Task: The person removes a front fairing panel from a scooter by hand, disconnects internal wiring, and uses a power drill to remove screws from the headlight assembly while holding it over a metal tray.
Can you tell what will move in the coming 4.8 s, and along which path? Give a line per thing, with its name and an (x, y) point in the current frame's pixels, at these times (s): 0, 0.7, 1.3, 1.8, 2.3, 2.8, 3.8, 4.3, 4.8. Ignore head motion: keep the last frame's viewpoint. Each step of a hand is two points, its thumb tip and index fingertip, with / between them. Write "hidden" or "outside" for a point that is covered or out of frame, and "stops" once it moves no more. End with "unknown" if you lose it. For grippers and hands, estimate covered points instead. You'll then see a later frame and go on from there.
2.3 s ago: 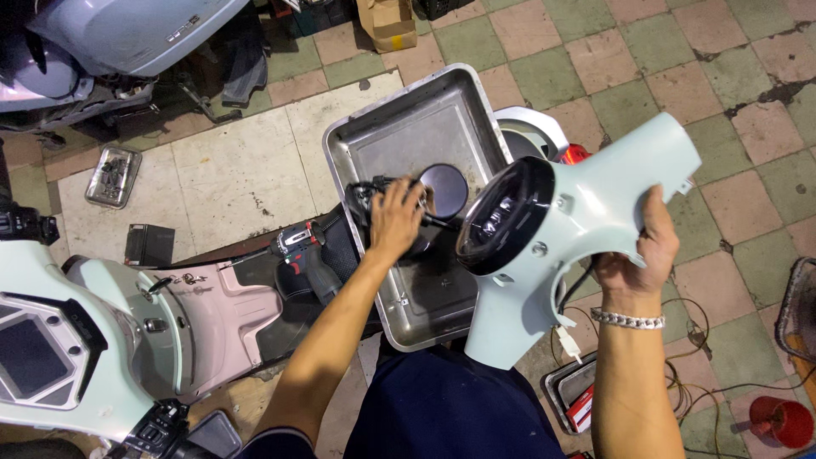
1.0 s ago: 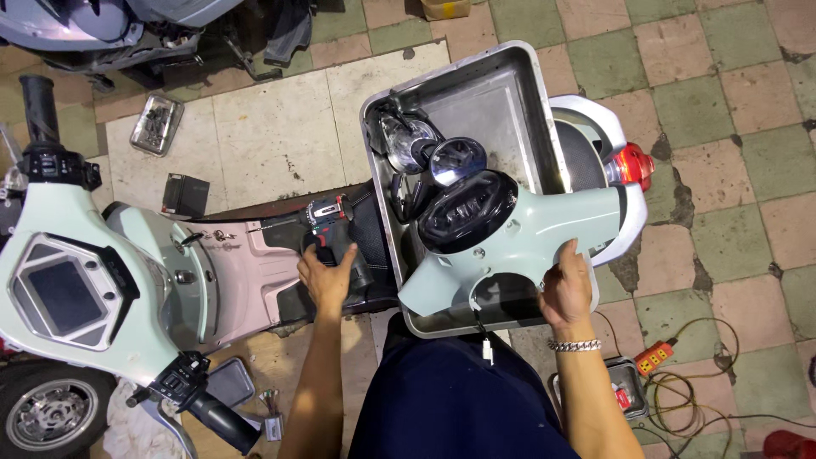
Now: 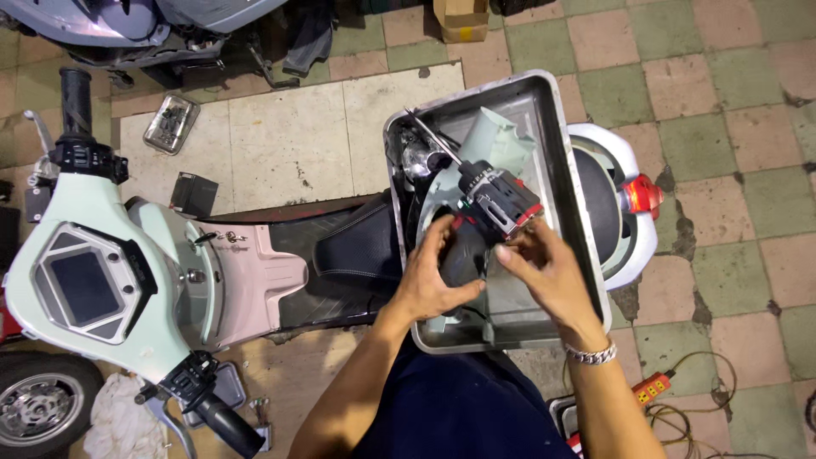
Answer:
mint green headlight fairing: (482, 172) (477, 209) (494, 241) (495, 244) (496, 243) (500, 243) (508, 246) (484, 250) (479, 271)
black and red cordless drill: (488, 214) (632, 296) (620, 351) (609, 340) (599, 338) (626, 323) (669, 347) (647, 348) (657, 363)
left hand: (480, 285)/(450, 215) (444, 235)/(436, 212) (463, 262)/(499, 221) (461, 265)/(501, 226) (462, 265)/(504, 227) (466, 270)/(507, 231) (523, 225)/(519, 216) (456, 248)/(464, 183) (468, 289)/(465, 211)
right hand: (496, 252)/(504, 217) (578, 307)/(576, 286) (569, 376)/(569, 358) (559, 366)/(564, 355) (586, 367)/(596, 353) (589, 360)/(596, 335) (606, 373)/(609, 355) (592, 369)/(590, 356) (588, 376)/(589, 357)

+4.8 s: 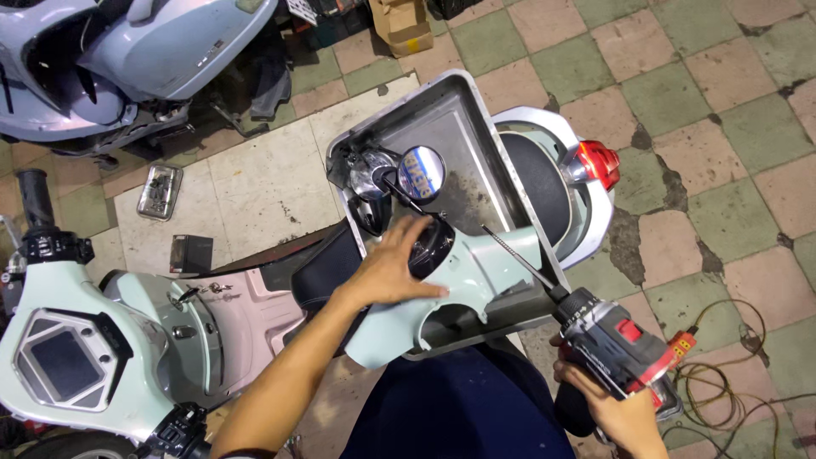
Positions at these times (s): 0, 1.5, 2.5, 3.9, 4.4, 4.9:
mint green headlight fairing: (440, 278) (460, 236) (455, 232) (457, 227) (458, 228) (445, 233)
black and red cordless drill: (612, 344) (544, 391) (539, 391) (584, 402) (614, 409) (584, 341)
left hand: (436, 297)/(421, 221) (457, 259)/(395, 194) (451, 254)/(389, 197) (453, 287)/(453, 281) (461, 248)/(436, 189) (449, 259)/(387, 192)
right hand: (564, 365)/(563, 345) (534, 420)/(550, 396) (530, 394)/(542, 370) (572, 430)/(586, 398) (584, 430)/(592, 414) (561, 366)/(561, 346)

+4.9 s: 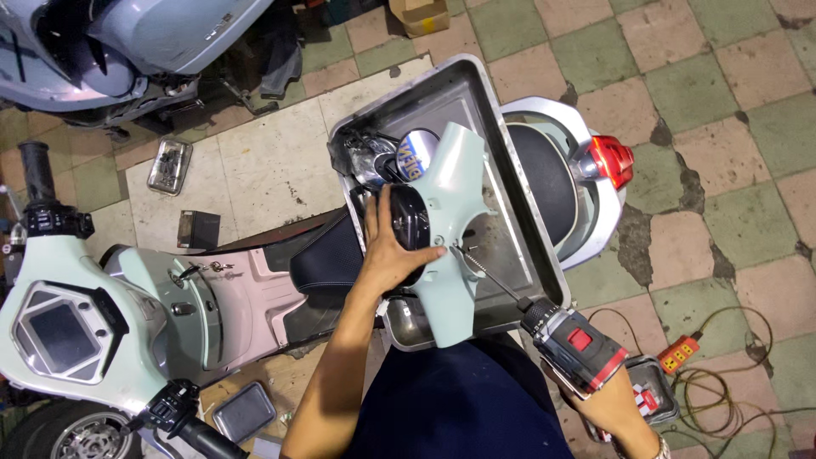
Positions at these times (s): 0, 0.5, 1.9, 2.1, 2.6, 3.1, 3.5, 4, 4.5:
mint green headlight fairing: (440, 229) (437, 227) (438, 225) (439, 225) (439, 227) (443, 220) (446, 220) (440, 229) (421, 237)
black and red cordless drill: (574, 344) (556, 315) (564, 258) (566, 255) (566, 254) (585, 262) (615, 273) (617, 304) (619, 256)
left hand: (443, 256)/(383, 186) (446, 254)/(385, 184) (444, 258)/(385, 184) (446, 256)/(384, 182) (446, 257)/(386, 186) (448, 246)/(448, 235) (453, 243)/(453, 233) (402, 209)/(376, 182) (412, 224)/(361, 200)
right hand: (550, 368)/(551, 348) (547, 345)/(546, 325) (547, 294)/(551, 314) (551, 302)/(552, 293) (543, 300)/(559, 310) (557, 304)/(565, 311) (583, 317)/(585, 323) (578, 333)/(582, 333) (615, 283)/(622, 262)

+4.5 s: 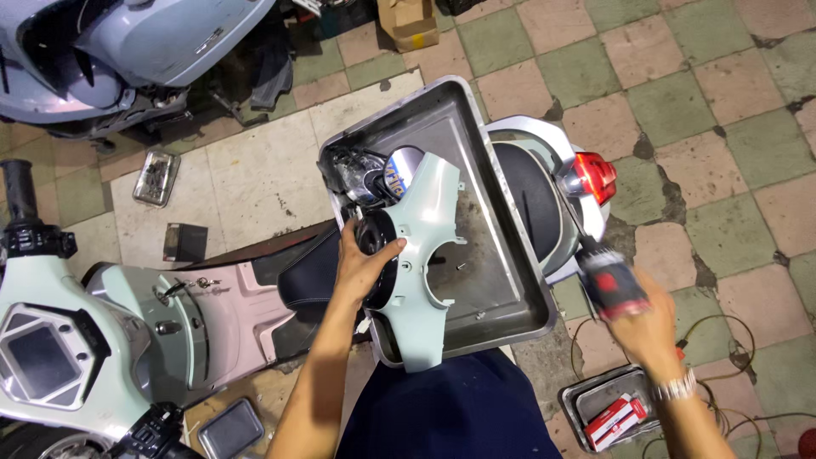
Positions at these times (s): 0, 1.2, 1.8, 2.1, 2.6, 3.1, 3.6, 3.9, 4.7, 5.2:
mint green headlight fairing: (412, 255) (424, 259) (428, 262) (425, 270) (437, 256) (440, 335) (474, 252) (469, 251) (463, 274) (436, 305)
black and red cordless drill: (609, 283) (540, 215) stops
left hand: (403, 244)/(351, 217) (413, 275)/(364, 219) (404, 283)/(369, 224) (396, 293)/(364, 240) (403, 318)/(400, 265) (428, 338)/(426, 322) (371, 288)/(378, 272) (384, 277)/(363, 213) (429, 256)/(417, 256) (433, 287)/(424, 287)
right hand: (606, 302)/(612, 281) (420, 275)/(427, 270) (437, 286)/(439, 289) (442, 291)/(444, 291) (439, 251)/(471, 281) (434, 279)/(462, 305) (526, 252)/(508, 260) (475, 313)/(462, 305) (456, 303)/(453, 297) (427, 233)/(448, 230)

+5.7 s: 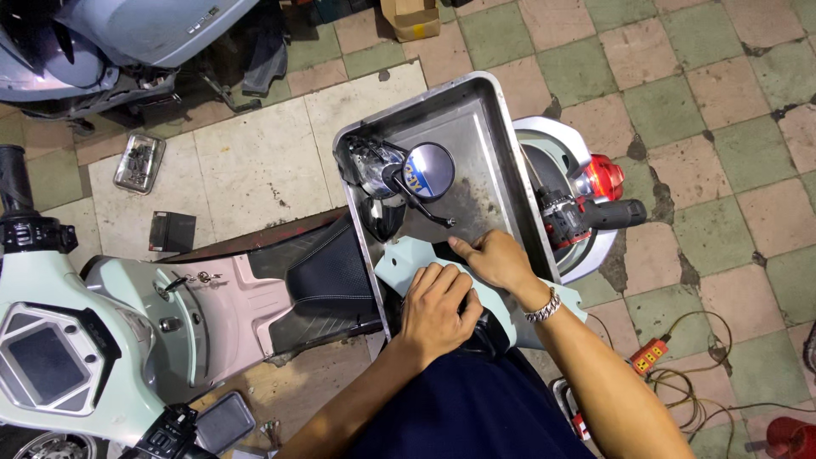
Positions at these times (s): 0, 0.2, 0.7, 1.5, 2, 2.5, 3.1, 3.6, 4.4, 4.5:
mint green headlight fairing: (478, 300) (478, 301) (483, 301) (483, 300) (478, 304) (479, 329) (470, 267) (445, 304) (442, 307) (438, 306)
left hand: (473, 291)/(466, 290) (474, 293)/(467, 293) (495, 309)/(485, 306) (504, 307)/(496, 299) (499, 307)/(492, 299) (448, 305)/(444, 291) (431, 324)/(416, 278) (359, 289)/(415, 275) (380, 271)/(429, 265) (379, 270)/(428, 263)
right hand: (451, 245)/(482, 272) (449, 245)/(483, 273) (448, 244)/(480, 268) (451, 242)/(481, 268) (443, 249)/(476, 273) (456, 260)/(489, 288) (509, 264)/(532, 296) (449, 394)/(437, 373) (444, 403)/(430, 381) (439, 405)/(426, 380)

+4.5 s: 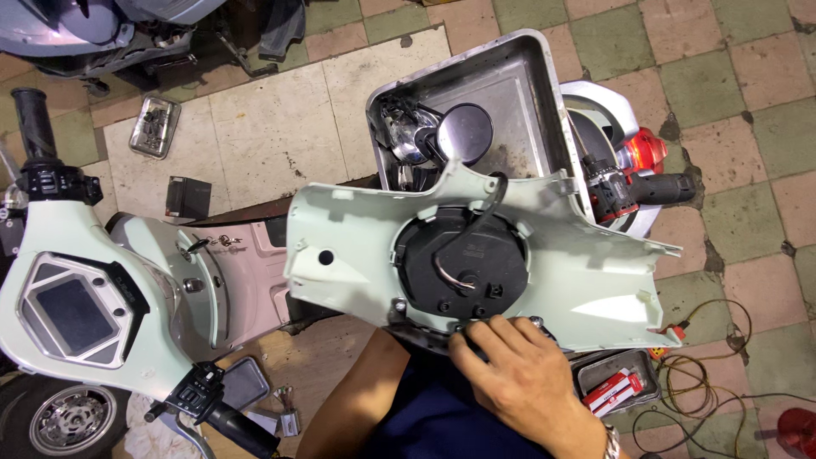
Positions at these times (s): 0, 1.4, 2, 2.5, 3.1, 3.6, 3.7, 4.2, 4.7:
mint green headlight fairing: (472, 265) (483, 193) (517, 233) (485, 167) (485, 167) (485, 167) (485, 167) (485, 167) (507, 222)
yellow-handled screwdriver: hidden hidden hidden hidden hidden outside (667, 450) (570, 348) (618, 340)
left hand: (402, 235)/(451, 231) (431, 227)/(422, 206) (460, 238)/(435, 197) (606, 448)/(622, 451) outside (537, 381)/(549, 369) (531, 333)/(541, 322) (392, 307)/(428, 290) (449, 265)/(452, 249)
right hand: (468, 364)/(456, 338) (454, 243)/(466, 218) (500, 307)/(509, 290) (573, 452)/(576, 440) outside outside outside/(659, 451) (577, 347)/(560, 336) (631, 327)/(609, 321)

